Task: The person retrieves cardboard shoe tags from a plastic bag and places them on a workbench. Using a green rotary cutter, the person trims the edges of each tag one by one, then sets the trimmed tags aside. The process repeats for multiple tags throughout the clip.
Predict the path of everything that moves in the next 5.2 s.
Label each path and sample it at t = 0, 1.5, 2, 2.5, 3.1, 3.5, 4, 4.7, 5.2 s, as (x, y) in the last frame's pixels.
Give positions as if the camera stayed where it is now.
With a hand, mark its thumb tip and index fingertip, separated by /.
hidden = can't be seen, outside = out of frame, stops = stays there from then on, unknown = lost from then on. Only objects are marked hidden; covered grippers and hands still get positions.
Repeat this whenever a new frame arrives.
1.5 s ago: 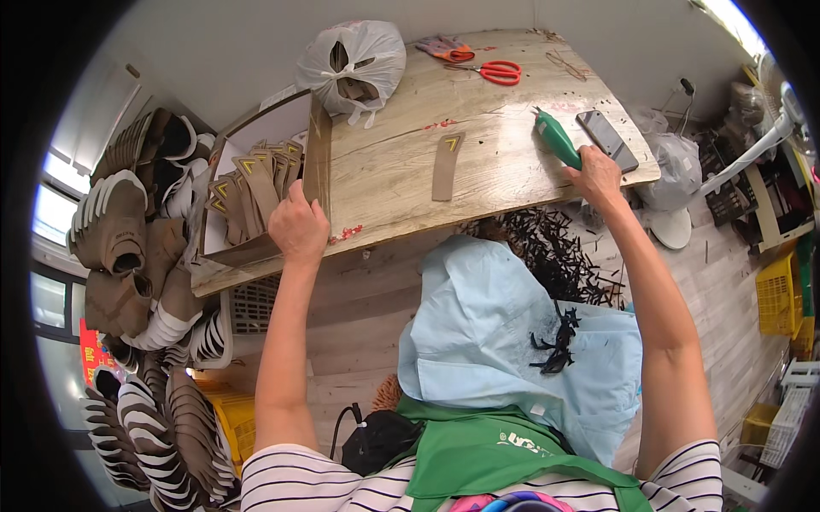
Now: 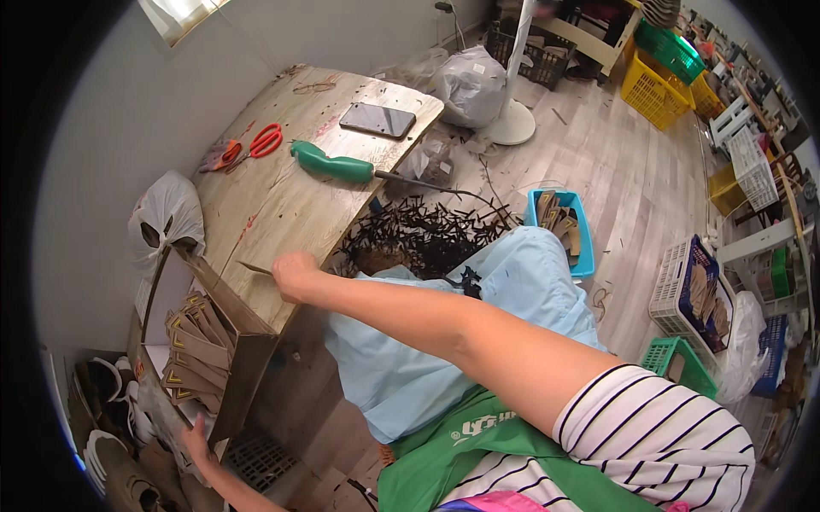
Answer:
cardboard box of tags: (199, 346) (291, 295) (643, 200) (658, 240) (625, 245) stops
brown tag with yellow chevron: (256, 269) hidden (629, 295) (607, 294) (590, 293) (581, 292) hidden hidden hidden
left hand: (196, 415)/(194, 416) (297, 460)/(259, 422) (568, 257)/(542, 209) (558, 264)/(560, 244) (560, 261)/(566, 251) stops
right hand: (290, 290)/(290, 282) (439, 316)/(415, 298) (656, 289)/(650, 270) (651, 308)/(649, 304) (613, 296)/(609, 300) (575, 305)/(574, 304) (561, 274)/(559, 281) (569, 290)/(561, 289) (557, 288)/(553, 289)

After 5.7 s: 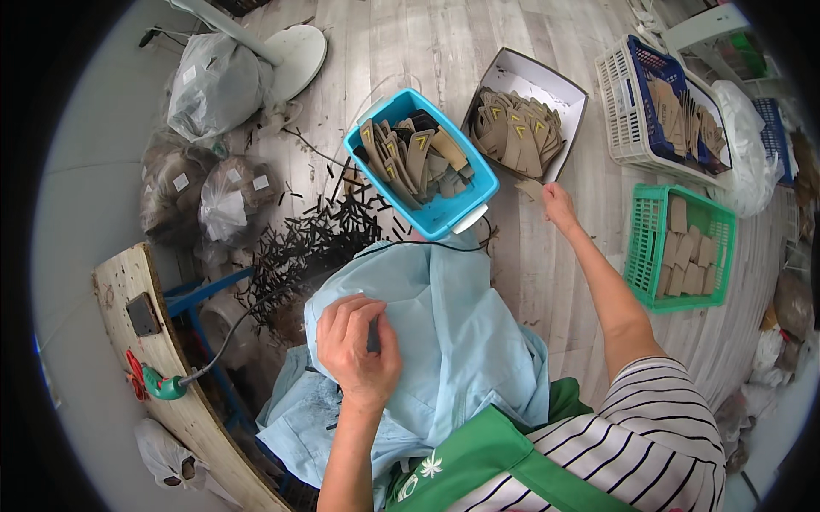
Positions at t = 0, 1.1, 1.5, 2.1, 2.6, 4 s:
brown tag with yellow chevron: (532, 191) (485, 154) (564, 120) (606, 107) (595, 78) (341, 42)
blue plastic bin of tags: (420, 164) (400, 151) (466, 119) (525, 123) stops
right hand: (542, 191)/(541, 192) (461, 177)/(466, 178) (539, 146)/(539, 148) (592, 134)/(595, 134) (568, 101)/(585, 110) (543, 178)/(536, 195)

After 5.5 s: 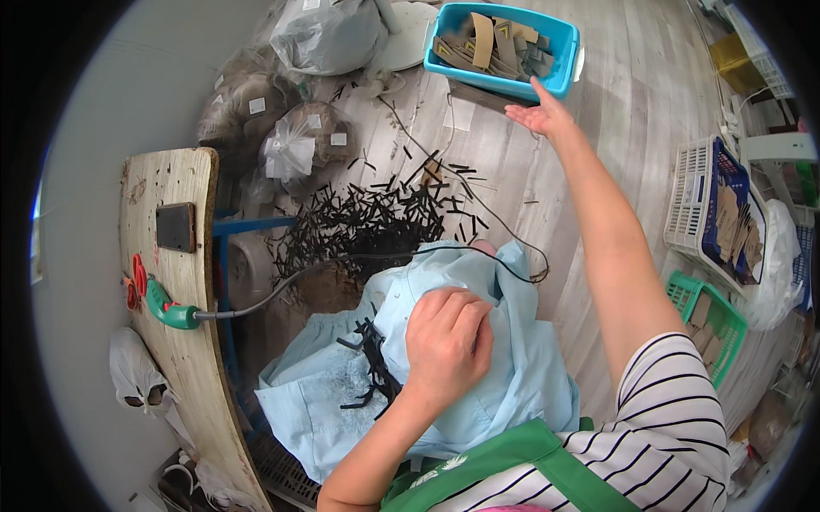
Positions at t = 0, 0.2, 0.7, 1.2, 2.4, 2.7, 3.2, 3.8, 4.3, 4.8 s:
light blue cloth: (416, 358) (416, 358) (416, 347) (407, 302) (341, 304) (392, 309) (381, 301) (407, 332) (413, 321) (413, 321)
left hand: (479, 318)/(486, 311) (481, 319)/(485, 311) (381, 450)/(371, 440) (366, 450)/(356, 427) (286, 474)/(276, 461) (350, 487)/(343, 470) (329, 469)/(314, 449) (310, 473)/(299, 457) (254, 458)/(248, 451) (160, 395)/(146, 392)
right hand: (524, 85)/(519, 101) (497, 151)/(489, 157) (538, 437)/(520, 400) (507, 430)/(476, 411) (469, 388)/(452, 391) (518, 459)/(502, 441) (452, 436)/(449, 410) (346, 412)/(343, 392) (239, 384)/(234, 372) (336, 388)/(333, 375)

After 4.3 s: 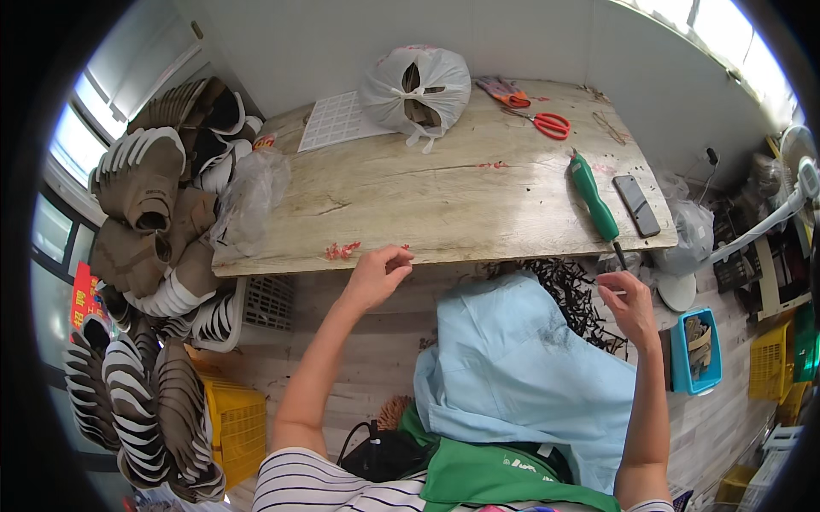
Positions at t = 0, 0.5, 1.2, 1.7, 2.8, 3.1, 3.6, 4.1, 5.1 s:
white plastic bag with red print: (416, 92) (415, 90) (417, 89) (409, 131) (419, 165) (413, 164) (405, 162) (414, 165) (419, 168)
left hand: (409, 267)/(411, 257) (408, 115)/(409, 94) (400, 125)/(403, 112) (402, 154)/(396, 155) (393, 205)/(389, 193) (397, 200)/(389, 194) (362, 195)/(356, 188) (380, 183)/(372, 158) (483, 223)/(480, 201)
right hand: (601, 291)/(601, 282) (592, 362)/(594, 356) (589, 393)/(590, 389) (593, 403)/(595, 397) (594, 405)/(595, 398) (595, 405)/(595, 399) (594, 403)/(592, 398) (594, 404)/(593, 399) (464, 255)/(471, 222)

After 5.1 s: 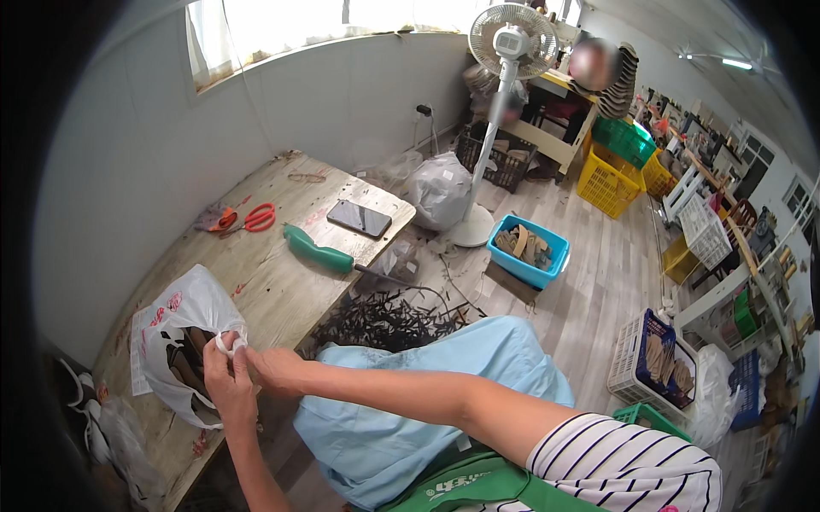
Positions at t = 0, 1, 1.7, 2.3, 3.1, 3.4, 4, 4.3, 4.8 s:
white plastic bag with red print: (190, 343) (186, 362) (193, 344) (170, 346) (169, 342) (168, 344) (171, 334) (169, 343) (169, 342)
stack of brown BEETRO tags: (192, 365) (192, 365) (217, 363) (194, 368) (193, 368) (191, 365) (191, 349) (191, 360) (188, 358)
left hand: (241, 353)/(229, 338) (217, 421)/(195, 403) (217, 375)/(176, 386) (191, 387)/(166, 395) (174, 368)/(167, 383) (191, 376)/(162, 371) (189, 359)/(169, 356) (190, 393)/(171, 383) (210, 413)/(208, 410)
right hand: (264, 379)/(248, 352) (260, 308)/(257, 291) (226, 347)/(230, 303) (198, 352)/(199, 319) (204, 347)/(205, 320) (203, 359)/(197, 321) (196, 356)/(197, 302) (207, 352)/(203, 307) (209, 345)/(206, 313)

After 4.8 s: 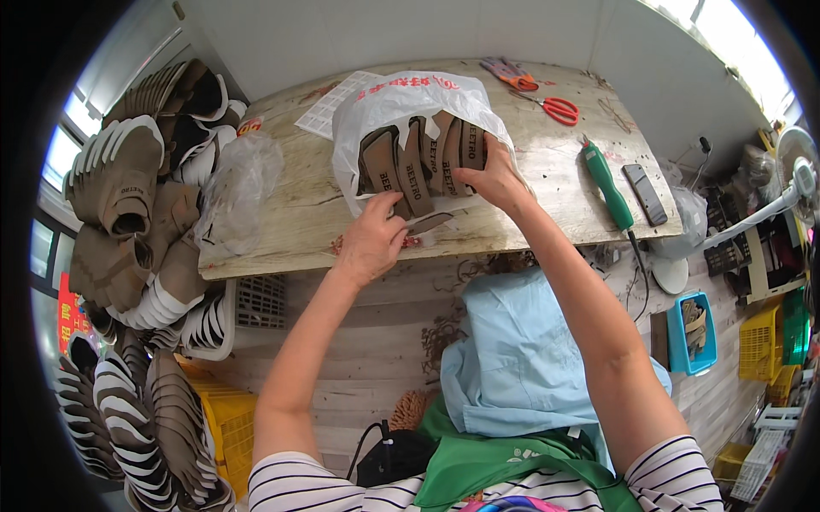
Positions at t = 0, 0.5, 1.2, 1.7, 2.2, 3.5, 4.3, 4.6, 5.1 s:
white plastic bag with red print: (416, 132) (417, 133) (426, 130) (420, 126) (421, 125) (404, 160) (404, 160) (404, 160) hidden
stack of brown BEETRO tags: (418, 161) (416, 171) (426, 164) (418, 161) (419, 162) (379, 171) (405, 240) (405, 256) (427, 263)
left hand: (396, 226)/(397, 222) (389, 156)/(351, 157) (410, 164)/(357, 160) (403, 157)/(373, 142) (393, 145)/(382, 131) (352, 156)/(365, 153) (377, 247)/(391, 232) (386, 274)/(384, 251) (336, 328)/(375, 266)
right hand: (458, 170)/(475, 140) (450, 155)/(475, 126) (441, 151)/(456, 134) (435, 146)/(449, 132) (437, 130)/(447, 134) (399, 132)/(388, 153) (437, 223)/(422, 237) (446, 246)/(439, 243) (521, 301)/(479, 224)

